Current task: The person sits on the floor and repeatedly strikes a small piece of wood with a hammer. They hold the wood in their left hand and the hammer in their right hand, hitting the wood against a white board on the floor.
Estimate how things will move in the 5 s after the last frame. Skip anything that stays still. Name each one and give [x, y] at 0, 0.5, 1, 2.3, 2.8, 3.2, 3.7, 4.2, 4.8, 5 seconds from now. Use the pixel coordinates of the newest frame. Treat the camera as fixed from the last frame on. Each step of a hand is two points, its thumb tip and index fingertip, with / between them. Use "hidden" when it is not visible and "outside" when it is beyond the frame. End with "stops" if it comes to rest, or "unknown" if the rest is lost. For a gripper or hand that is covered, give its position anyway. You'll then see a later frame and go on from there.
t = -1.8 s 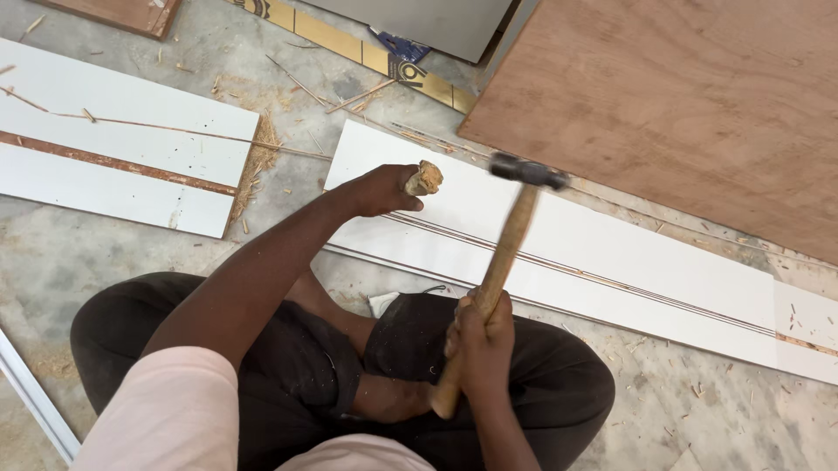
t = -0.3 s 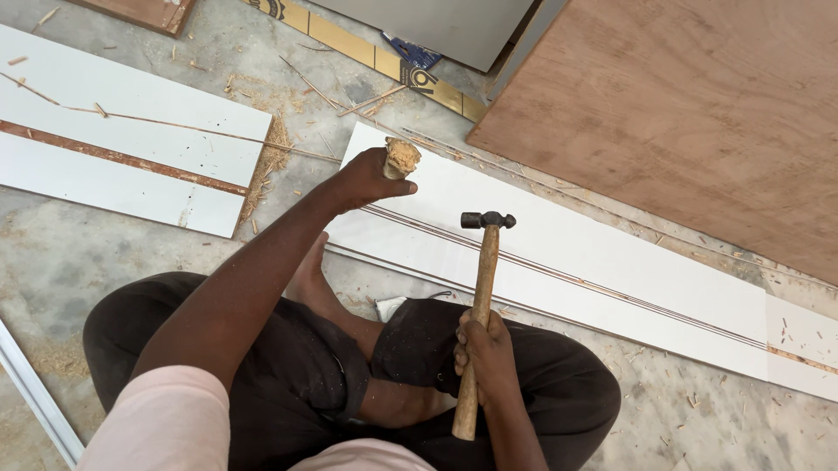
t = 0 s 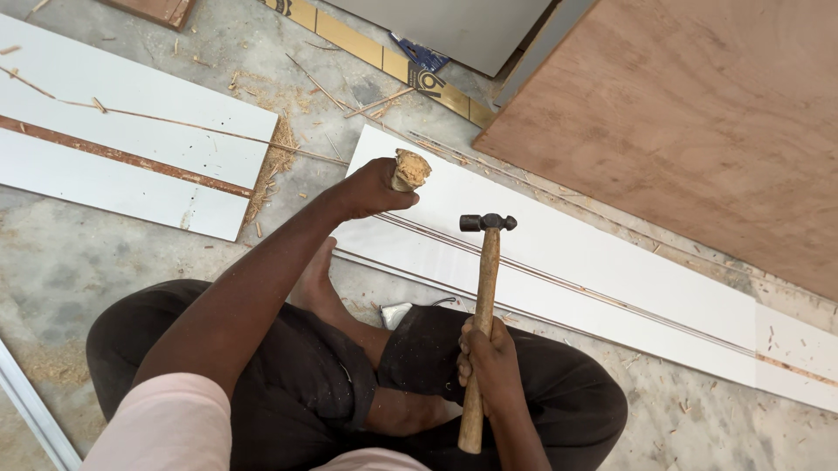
ball-peen hammer with wooden handle: [484, 305] [503, 265] [549, 236] [519, 277] [475, 306] [533, 287] [470, 305] [470, 303] [461, 309] [459, 308]
chisel with wooden handle and green collar: [405, 177] [403, 176] [407, 175] [422, 196] [417, 176] [424, 201] [420, 218] [349, 166] [364, 146] [376, 151]
left hand: [416, 200]/[410, 190] [415, 198]/[411, 187] [415, 199]/[417, 185] [418, 221]/[423, 197] [418, 202]/[421, 179] [419, 218]/[430, 193] [409, 228]/[420, 213] [344, 182]/[355, 159] [397, 165]/[379, 164] [407, 170]/[390, 169]
right hand: [466, 326]/[465, 327] [477, 303]/[478, 302] [486, 295]/[494, 292] [482, 312]/[481, 310] [458, 320]/[459, 323] [490, 319]/[490, 318] [455, 323]/[453, 323] [454, 317]/[451, 317] [445, 322]/[443, 326] [444, 321]/[443, 325]

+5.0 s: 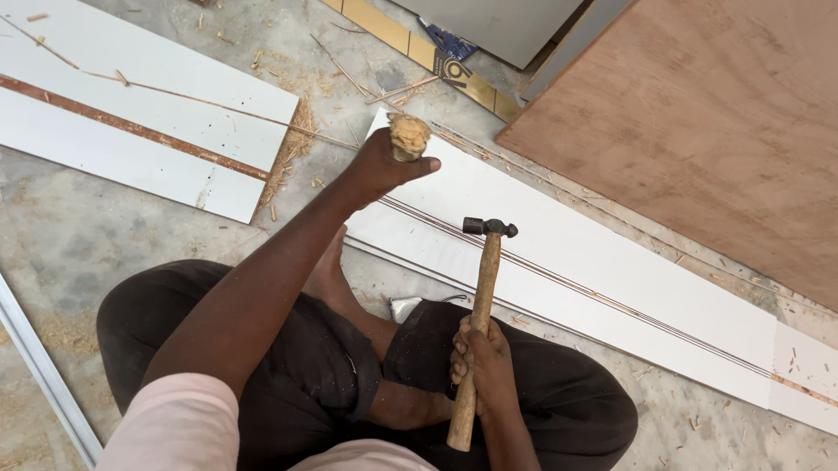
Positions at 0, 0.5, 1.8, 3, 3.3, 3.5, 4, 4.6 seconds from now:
ball-peen hammer with wooden handle: [481, 311] [480, 310] [565, 254] [520, 270] [585, 259] [559, 260] [541, 303] [526, 313]
chisel with wooden handle and green collar: [406, 144] [432, 158] [439, 161] [436, 172] [435, 167] [434, 169] [415, 237] [462, 215]
left hand: [437, 165]/[419, 163] [454, 184]/[440, 169] [447, 187]/[444, 175] [448, 198]/[446, 172] [449, 193]/[445, 178] [444, 195]/[445, 177] [440, 249]/[453, 243] [468, 225]/[467, 212]
right hand: [464, 324]/[463, 327] [462, 324]/[462, 326] [522, 302]/[527, 305] [502, 304]/[500, 304] [523, 281]/[530, 280] [529, 303]/[529, 303] [514, 320]/[513, 328] [502, 334]/[501, 340]

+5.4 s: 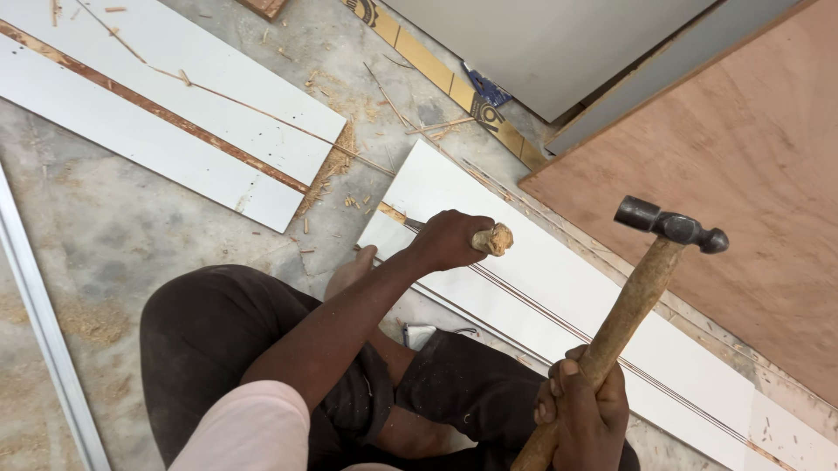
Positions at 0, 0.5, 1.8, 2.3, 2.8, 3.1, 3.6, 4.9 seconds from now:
ball-peen hammer with wooden handle: [619, 330] [527, 328] [505, 357] [513, 357] [513, 354] [517, 355] [538, 352] [526, 360]
chisel with wooden handle and green collar: [483, 239] [478, 234] [486, 268] [484, 254] [471, 254] [476, 254] [474, 250] [467, 260]
left hand: [484, 254]/[493, 227] [480, 250]/[490, 224] [486, 278]/[480, 266] [478, 264]/[483, 251] [461, 264]/[460, 253] [472, 267]/[473, 252] [469, 259]/[463, 249] [455, 267]/[456, 262]
right hand: [568, 362]/[566, 359] [500, 346]/[503, 351] [485, 369]/[484, 375] [493, 366]/[490, 372] [487, 367]/[484, 369] [493, 373]/[488, 370] [506, 370]/[503, 366] [490, 375]/[488, 374]

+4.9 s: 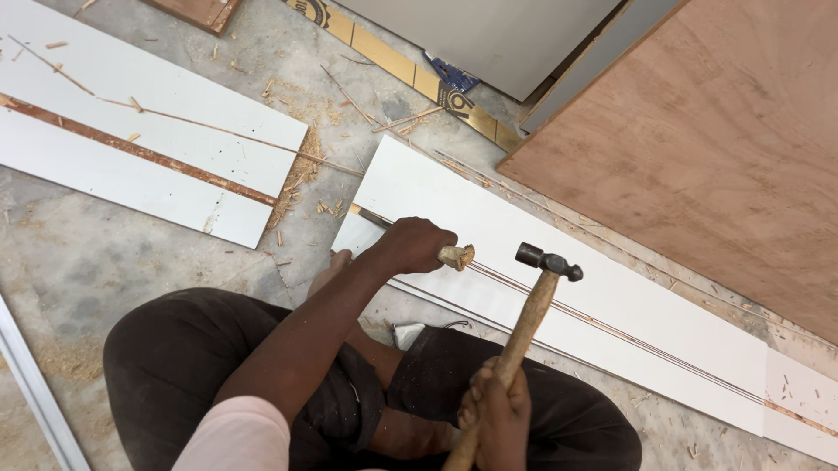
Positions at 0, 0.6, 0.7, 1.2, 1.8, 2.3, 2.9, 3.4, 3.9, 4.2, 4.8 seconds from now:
ball-peen hammer with wooden handle: [516, 349] [521, 312] [524, 311] [493, 290] [477, 305] stops
chisel with wooden handle and green collar: [446, 255] [419, 235] [431, 259] [418, 275] stops
long aluminium profile strip: [38, 390] [38, 390] [38, 390] [38, 390] [45, 340] [247, 178] [241, 127] [229, 115] [238, 116] [235, 126] [228, 136]
left hand: [440, 263]/[441, 258] [439, 260]/[451, 254] [444, 287]/[449, 281] [270, 155]/[262, 120] [18, 282]/outside [242, 198]/[229, 171] [225, 167]/[210, 149] [228, 160]/[219, 139] [279, 197]/[292, 164] [313, 194]/[334, 186] [294, 190]/[318, 185]
right hand: [481, 368]/[479, 367] [506, 318]/[507, 319] [507, 314]/[516, 314] [480, 300]/[503, 287] [460, 313]/[487, 298] stops

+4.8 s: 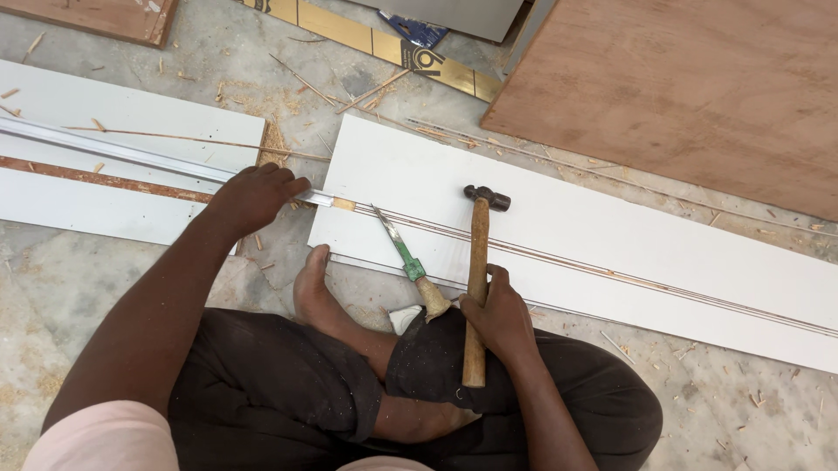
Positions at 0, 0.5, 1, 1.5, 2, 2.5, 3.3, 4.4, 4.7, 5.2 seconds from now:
ball-peen hammer with wooden handle: [478, 284] [479, 282] [478, 284] [478, 283] [508, 266] [519, 268] [527, 278] [522, 266] stops
chisel with wooden handle and green collar: [411, 266] [411, 266] [411, 266] [411, 266] [405, 268] [405, 233] [468, 227] [466, 209] [455, 160] [418, 133]
long aluminium profile strip: [164, 162] [140, 206] [263, 283] outside stops
left hand: [280, 196]/[304, 186] [267, 192]/[285, 175] [297, 246]/[294, 220] [302, 210]/[311, 198] [433, 314]/[446, 305] [440, 264]/[462, 246] [494, 240]/[488, 206] [492, 227]/[486, 197] [489, 179]/[468, 153] [455, 154]/[440, 142]
right hand: [460, 298]/[491, 269] [461, 297]/[491, 268] [461, 296]/[490, 269] [463, 296]/[491, 270] [507, 270]/[498, 257] [516, 255]/[505, 255] [516, 280]/[513, 266] [509, 272]/[509, 256] [508, 273]/[507, 257] [501, 274]/[504, 260]

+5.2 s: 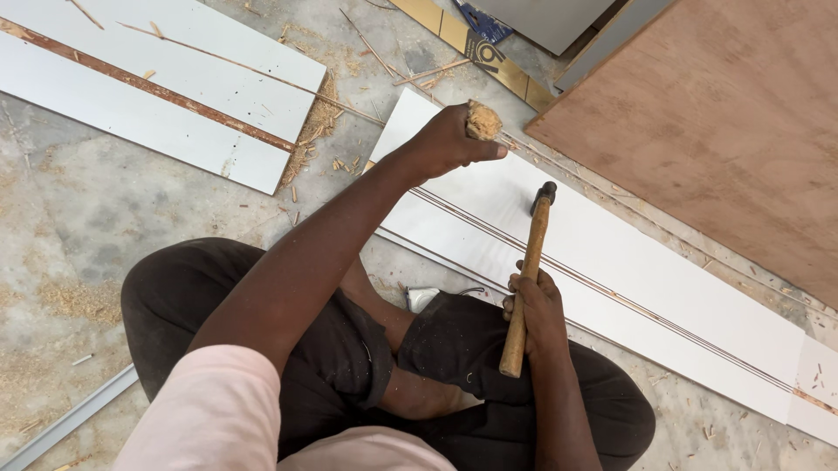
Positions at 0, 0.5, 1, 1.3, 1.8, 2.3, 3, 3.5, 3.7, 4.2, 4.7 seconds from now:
ball-peen hammer with wooden handle: [528, 277] [553, 250] [524, 262] outside [823, 297] [567, 274] [524, 318] [514, 318] stops
chisel with wooden handle and green collar: [478, 126] [454, 137] [453, 144] [460, 145] [457, 148] [459, 157] [452, 118] [475, 156] [476, 157] [480, 159] [484, 165]
left hand: [505, 154]/[488, 141] [472, 168]/[463, 155] [473, 175]/[466, 159] [474, 175]/[467, 157] [472, 178]/[464, 165] [473, 188]/[470, 165] [471, 154]/[461, 137] [491, 187]/[479, 171] [491, 189]/[480, 171] [492, 189]/[478, 172] [493, 196]/[483, 177]
right hand: [513, 278]/[515, 267] [542, 284]/[523, 264] [516, 288]/[505, 282] [756, 395]/[726, 330] [635, 320]/[606, 299] [538, 307]/[519, 307] [524, 322]/[502, 331] [511, 324]/[492, 331] stops

